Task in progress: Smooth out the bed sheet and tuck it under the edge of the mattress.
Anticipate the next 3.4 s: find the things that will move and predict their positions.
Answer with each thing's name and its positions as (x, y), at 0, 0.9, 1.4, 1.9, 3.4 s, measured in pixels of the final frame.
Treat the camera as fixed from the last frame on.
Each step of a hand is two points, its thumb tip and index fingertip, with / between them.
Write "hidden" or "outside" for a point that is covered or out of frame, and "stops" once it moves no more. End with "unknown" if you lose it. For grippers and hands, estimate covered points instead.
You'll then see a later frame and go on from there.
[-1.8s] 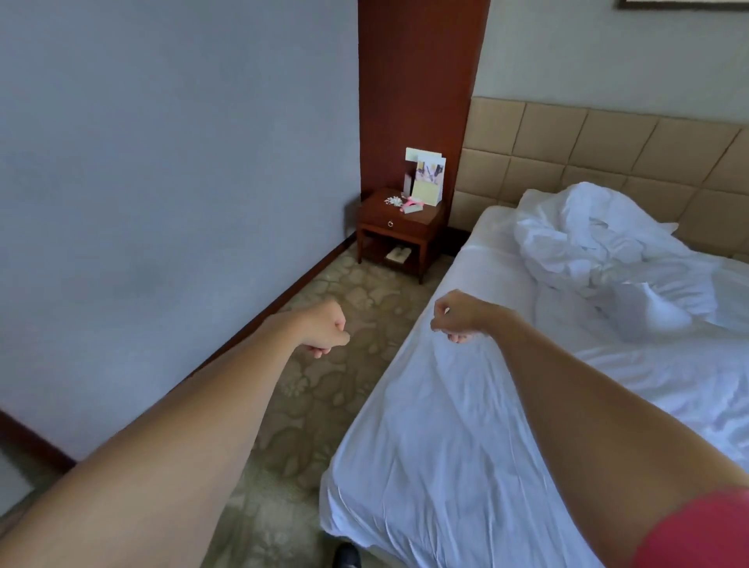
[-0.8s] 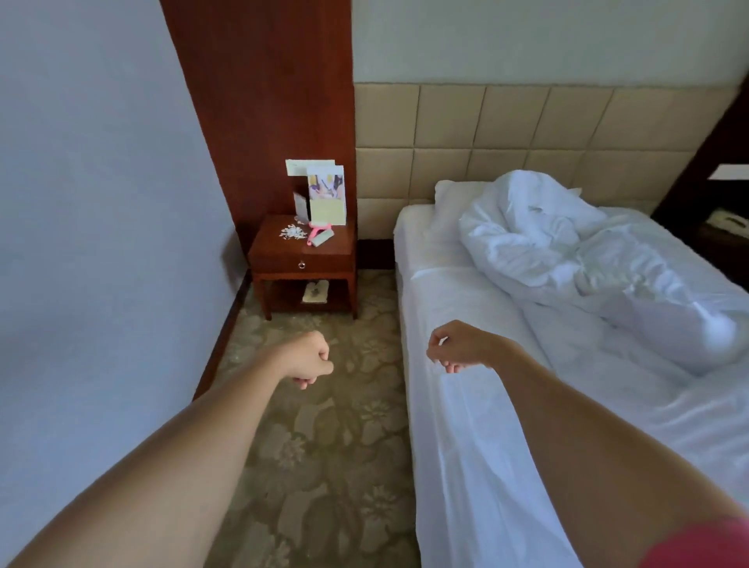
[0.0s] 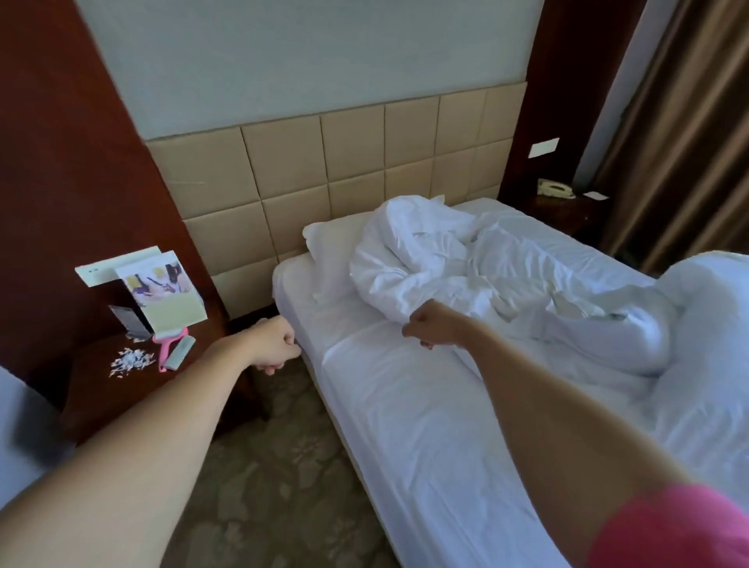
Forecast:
white duvet: (550, 305) (550, 305) (550, 305) (463, 259) (405, 207)
left hand: (296, 348)/(283, 352) (368, 243)/(364, 240) (376, 236)/(375, 234) (376, 225)/(385, 220) (320, 190)/(321, 187)
right hand: (409, 335)/(424, 340) (437, 268)/(439, 267) (400, 252)/(420, 243) (389, 257)/(400, 253) (306, 181)/(327, 176)

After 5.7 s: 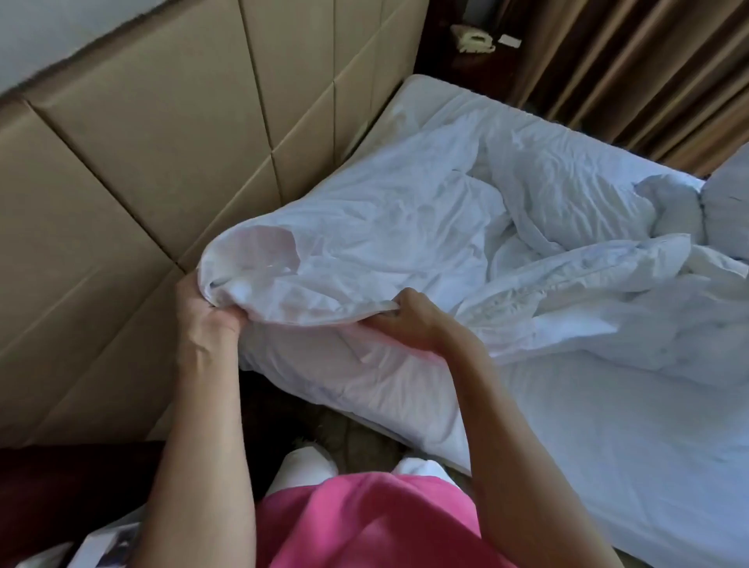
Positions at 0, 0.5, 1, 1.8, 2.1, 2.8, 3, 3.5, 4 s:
white duvet: (527, 252) (448, 377) (496, 431) (520, 288) (520, 288) (520, 288) (520, 288) (491, 262) (495, 243)
right hand: (361, 314)/(391, 326) (216, 430)/(263, 435) (266, 451)/(303, 482) (340, 411)/(350, 425) (379, 337)/(386, 341) (380, 198)/(391, 200) (372, 185)/(407, 196) (362, 148)/(370, 156) (340, 163)/(336, 168)

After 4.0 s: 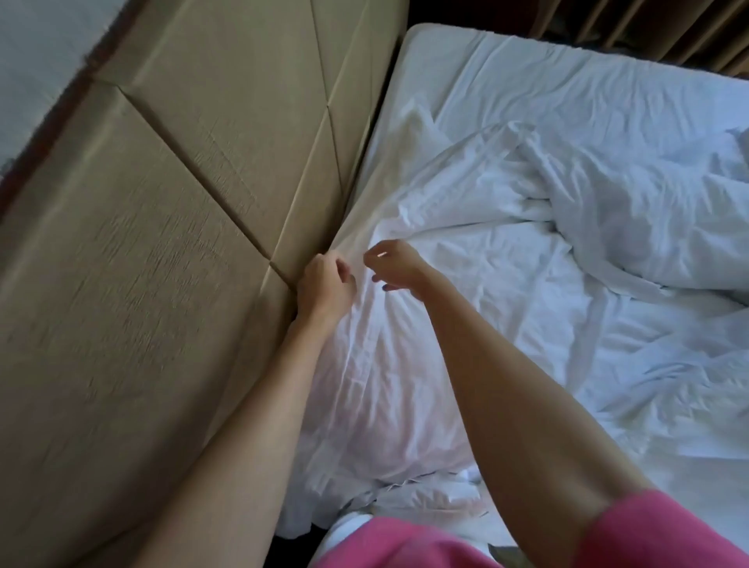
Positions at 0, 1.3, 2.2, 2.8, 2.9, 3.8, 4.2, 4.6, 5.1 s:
white duvet: (597, 305) (741, 375) (658, 331) (635, 325) (639, 324) (626, 322) (627, 313) (674, 339) (718, 376)
left hand: (342, 274)/(347, 272) (705, 528)/(687, 502) (607, 425)/(590, 412) (576, 432)/(572, 436) (571, 434)/(563, 433) (715, 493)/(660, 463) (676, 492)/(659, 470) outside outside
right hand: (370, 260)/(364, 263) outside (706, 455)/(708, 464) outside outside (726, 478)/(704, 470) (732, 472)/(721, 481) outside/(746, 541) outside

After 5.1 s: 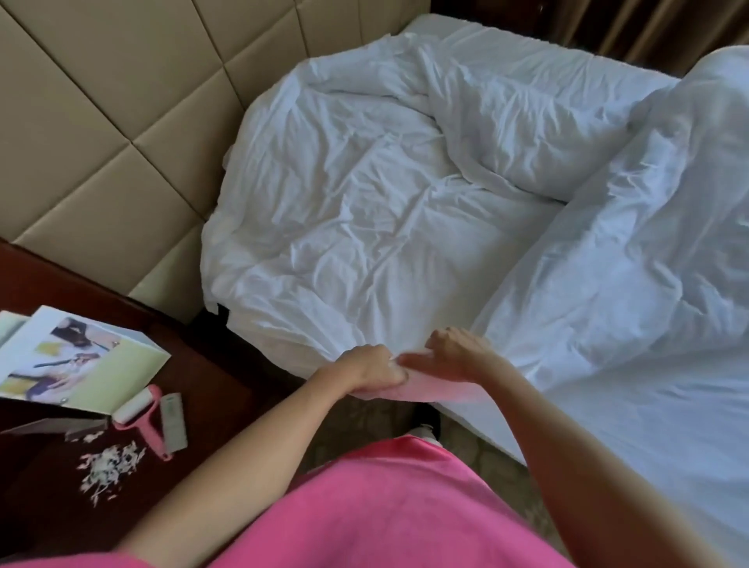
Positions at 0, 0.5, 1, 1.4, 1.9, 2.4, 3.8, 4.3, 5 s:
white duvet: (491, 205) (476, 235) (485, 237) (520, 229) (509, 229) (509, 229) (597, 229) (724, 260) outside
left hand: (401, 375)/(386, 379) (327, 473)/(325, 475) (320, 487)/(323, 500) (359, 443)/(358, 420) (452, 454)/(454, 445) (543, 318)/(540, 319) (730, 301)/(692, 321) outside outside
right hand: (398, 356)/(441, 364) (337, 473)/(387, 494) (418, 520)/(423, 469) (444, 466)/(450, 447) (497, 420)/(491, 424) (606, 326)/(607, 329) (745, 368)/(744, 399) outside outside

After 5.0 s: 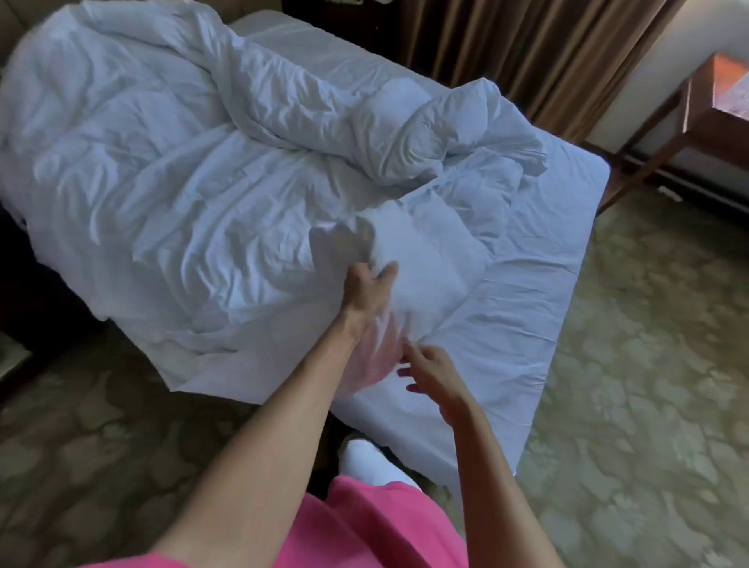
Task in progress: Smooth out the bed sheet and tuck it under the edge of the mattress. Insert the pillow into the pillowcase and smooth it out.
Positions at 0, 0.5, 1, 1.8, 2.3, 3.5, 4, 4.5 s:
white duvet: (293, 193) (366, 217) (414, 239) (417, 289) (452, 285) (370, 240) stops
left hand: (398, 266)/(395, 284) (513, 411)/(494, 418) (562, 397)/(535, 404) outside/(574, 534) outside outside outside outside
right hand: (406, 331)/(394, 362) (514, 346)/(511, 369) (558, 400)/(557, 429) (618, 511)/(613, 516) (603, 501)/(580, 490) outside outside outside

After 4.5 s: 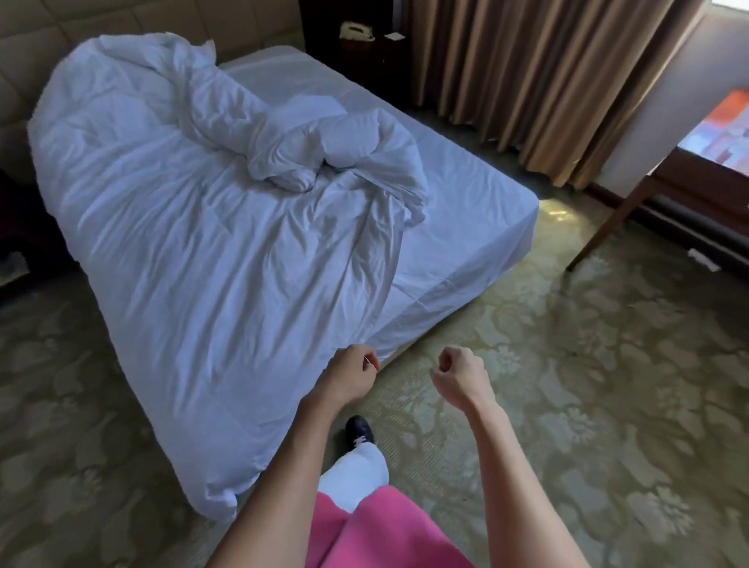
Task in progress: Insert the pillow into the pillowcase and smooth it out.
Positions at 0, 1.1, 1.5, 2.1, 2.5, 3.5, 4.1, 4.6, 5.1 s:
white duvet: (234, 228) (234, 228) (234, 228) (307, 179) (340, 129) (397, 141) (418, 125) (423, 106) (482, 48)
left hand: (366, 365)/(378, 369) (386, 204)/(395, 206) (385, 183)/(389, 185) (394, 179)/(398, 185) (413, 120)/(411, 138) (487, 128)/(479, 145) (543, 140)/(536, 132) (468, 138)/(464, 157) (573, 81)/(580, 80)
right hand: (443, 373)/(444, 374) (430, 190)/(421, 194) (420, 176)/(421, 179) (406, 173)/(407, 183) (421, 126)/(417, 138) (509, 133)/(527, 137) (496, 121)/(499, 145) (505, 107)/(521, 124) (513, 106)/(513, 121)

